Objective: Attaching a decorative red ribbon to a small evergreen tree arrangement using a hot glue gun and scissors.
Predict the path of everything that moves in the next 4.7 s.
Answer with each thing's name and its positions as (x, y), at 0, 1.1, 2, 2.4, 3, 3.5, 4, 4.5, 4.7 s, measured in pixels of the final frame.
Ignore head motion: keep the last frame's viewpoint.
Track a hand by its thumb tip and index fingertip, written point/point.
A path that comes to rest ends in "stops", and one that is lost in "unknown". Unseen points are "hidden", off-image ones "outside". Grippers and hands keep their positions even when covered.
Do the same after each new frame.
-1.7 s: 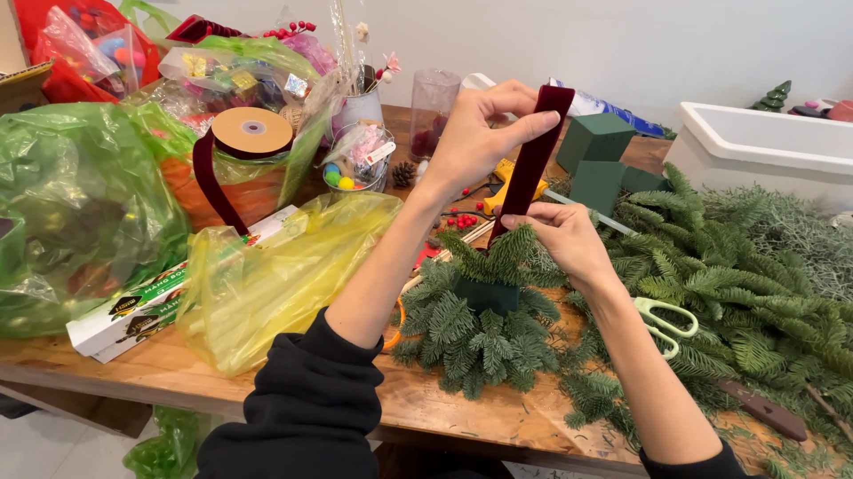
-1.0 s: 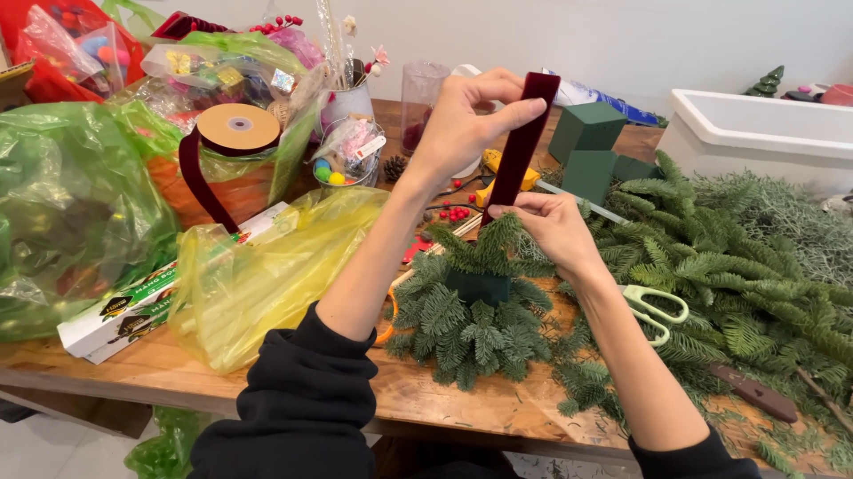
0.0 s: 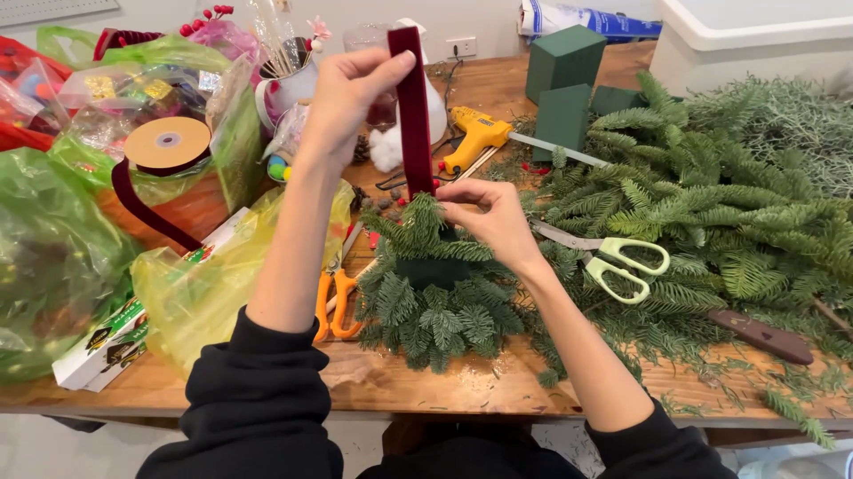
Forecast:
dark red velvet ribbon loop: (413, 113) (423, 183) (417, 185) (420, 186) (423, 185) (415, 191) (415, 191) (420, 183) (421, 182)
left hand: (413, 62)/(417, 79) (413, 211)/(415, 186) (405, 205)/(407, 182) (410, 195)/(410, 186) (410, 210)/(412, 200) (348, 177)/(358, 174) (382, 178)/(387, 201) (412, 220)/(416, 208) (404, 218)/(413, 194)
right hand: (438, 208)/(433, 197) (452, 204)/(449, 186) (438, 202)/(435, 178) (445, 198)/(441, 187) (443, 211)/(440, 200) (461, 199)/(461, 203) (518, 183)/(505, 191) (428, 220)/(430, 206) (435, 229)/(445, 190)

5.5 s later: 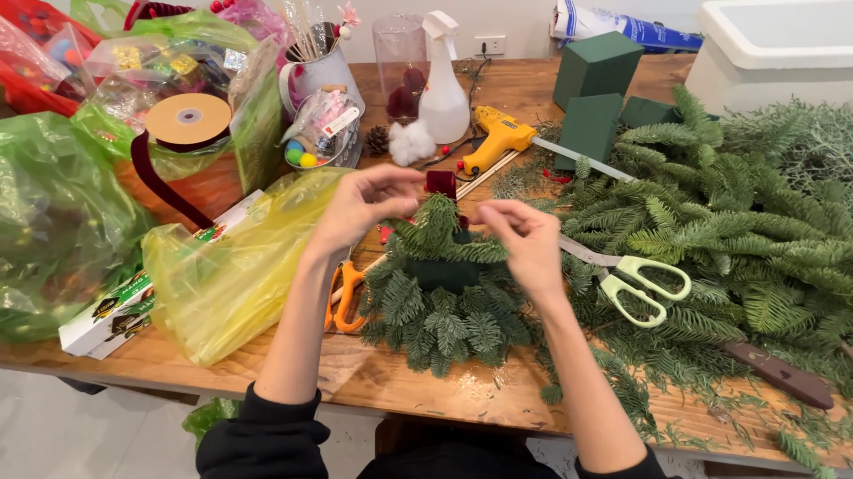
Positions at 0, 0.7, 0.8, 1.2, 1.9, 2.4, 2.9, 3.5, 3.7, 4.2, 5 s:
dark red velvet ribbon loop: (441, 184) (437, 188) (443, 185) (446, 187) (441, 189) (444, 185) (456, 204) (445, 144) (447, 128) (447, 120) (448, 138)
light green-handled scissors: (626, 277) (626, 277) (626, 277) (626, 277) (626, 277) (614, 278) (643, 252) (674, 283) (592, 270) (582, 244) (534, 239)
left hand: (419, 208)/(421, 184) (424, 227)/(429, 209) (420, 224)/(430, 209) (427, 219)/(428, 213) (409, 210)/(419, 195) (387, 200)/(395, 212) (444, 210)/(476, 207) (453, 101)/(473, 121) (449, 86)/(473, 100) (446, 73)/(478, 95) (447, 84)/(481, 100)
right hand: (477, 210)/(471, 202) (463, 227)/(451, 221) (473, 226)/(465, 217) (486, 230)/(472, 221) (482, 221)/(484, 208) (615, 298)/(634, 279) (639, 266)/(639, 237) (681, 281)/(639, 290) (589, 278)/(566, 266) (581, 244)/(558, 252) (529, 248)/(512, 245)

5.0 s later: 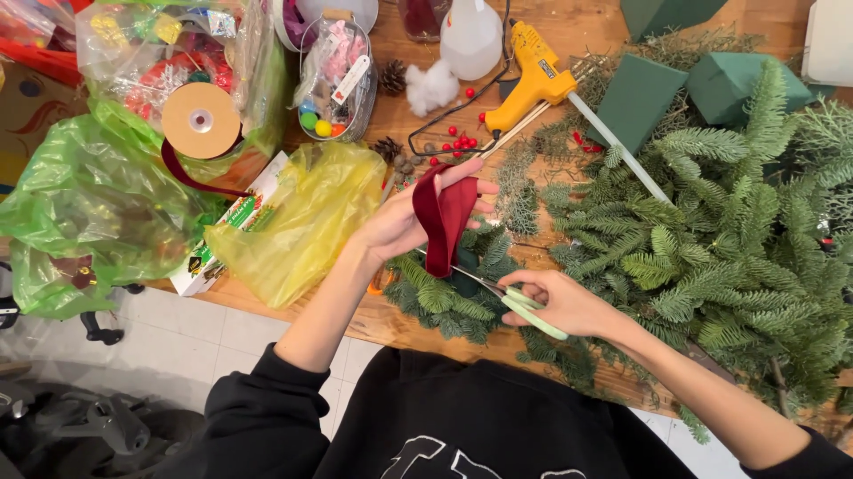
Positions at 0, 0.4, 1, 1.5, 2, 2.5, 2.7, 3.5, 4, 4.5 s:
dark red velvet ribbon loop: (441, 217) (444, 215) (441, 214) (439, 213) (439, 253) stops
dark red velvet ribbon offcut: hidden hidden hidden hidden (357, 171) (87, 109) (115, 90) (188, 134) stops
light green-handled scissors: (513, 299) (514, 295) (507, 290) (491, 279) (580, 254) (655, 193) (609, 195) (625, 200) stops
left hand: (439, 178)/(481, 163) (441, 177)/(482, 164) (440, 180)/(481, 166) (436, 180)/(475, 161) (350, 190)/(345, 183) (18, 43)/(35, 39) (53, 70)/(65, 70) outside outside (355, 237)/(392, 220)
right hand: (503, 319)/(497, 287) (501, 312)/(499, 287) (495, 306)/(492, 284) (478, 296)/(478, 271) (572, 273)/(565, 254) (651, 211)/(658, 185) (614, 218)/(633, 190) (255, 231)/(254, 227) (333, 299)/(316, 308) (422, 273)/(425, 261)

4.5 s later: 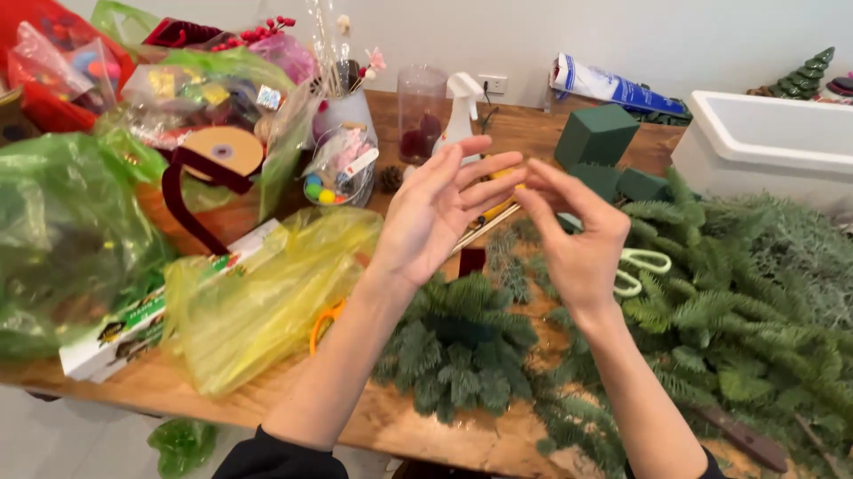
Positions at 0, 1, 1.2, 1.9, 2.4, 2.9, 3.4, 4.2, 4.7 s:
dark red velvet ribbon loop: (472, 262) (480, 281) (469, 248) (468, 251) (470, 249) (472, 249) (471, 249) (476, 221) (475, 203)
left hand: (454, 149)/(487, 141) (447, 285)/(465, 265) (433, 273)/(447, 266) (433, 274)/(443, 269) (441, 277)/(446, 273) (455, 275)/(463, 267) (462, 266)/(465, 254) (497, 221)/(512, 191) (511, 184)/(520, 186)
right hand: (514, 191)/(528, 160) (504, 300)/(499, 280) (482, 292)/(476, 282) (483, 303)/(482, 292) (492, 296)/(492, 289) (482, 284)/(483, 274) (481, 276)/(481, 268) (519, 281)/(513, 275) (471, 263)/(469, 248)

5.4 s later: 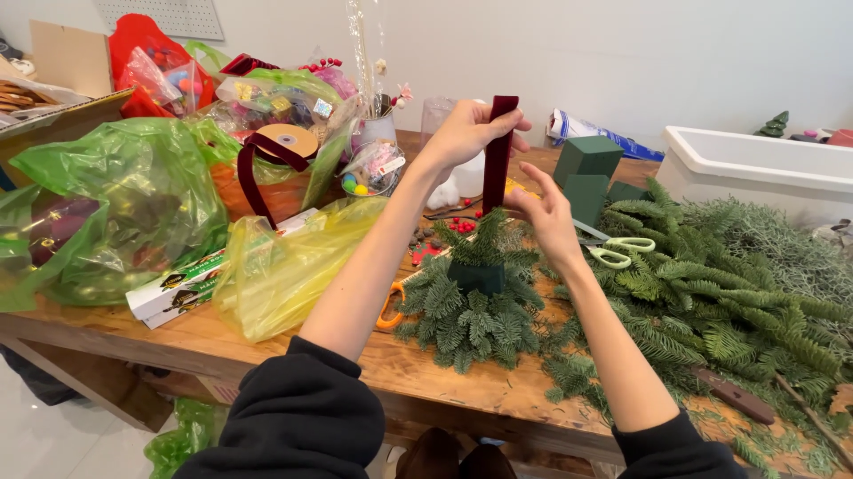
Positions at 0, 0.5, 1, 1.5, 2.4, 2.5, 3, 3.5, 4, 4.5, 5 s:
dark red velvet ribbon loop: (497, 154) (500, 156) (491, 159) (496, 154) (499, 152) (501, 152) (507, 155) (508, 155) (509, 152) (503, 172) (507, 175)
left hand: (524, 112)/(529, 127) (523, 118)/(525, 141) (502, 120)/(506, 133) (516, 118)/(518, 134) (506, 113)/(510, 125) (507, 114)/(511, 126) (518, 125)/(525, 136) (520, 126)/(524, 138) (522, 127)/(525, 133) (478, 219)/(490, 205) (475, 228)/(467, 226)
right hand: (512, 188)/(519, 162) (573, 213)/(577, 234) (550, 242)/(548, 239) (550, 228)/(550, 224) (510, 215)/(516, 195) (490, 239)/(499, 217) (507, 209)/(501, 188) (508, 202)/(498, 207) (492, 180)/(490, 162) (502, 150)/(488, 158) (509, 151)/(494, 158)

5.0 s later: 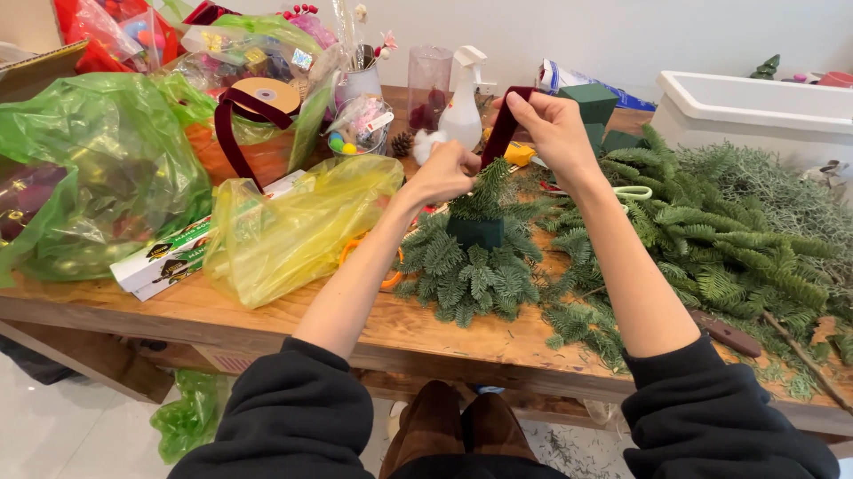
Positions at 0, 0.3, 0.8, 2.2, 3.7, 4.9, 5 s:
dark red velvet ribbon loop: (504, 126) (500, 124) (496, 127) (501, 95) (484, 167) stops
light green-handled scissors: (629, 194) (629, 194) (629, 194) (629, 194) (629, 194) (559, 156) (536, 166)
orange-handled scissors: (373, 262) (373, 262) (373, 262) (373, 262) (373, 262) (392, 240) (389, 237)
left hand: (470, 186)/(463, 184) (465, 183)/(483, 192) (485, 181)/(483, 180) (494, 165)/(498, 151) outside (390, 261)/(373, 235) (384, 266)/(373, 228)
right hand: (509, 97)/(492, 106) (505, 90)/(488, 102) (503, 99)/(488, 105) (507, 59)/(493, 74) (738, 191)/(735, 177) (569, 156)/(567, 148) (544, 167)/(537, 157)

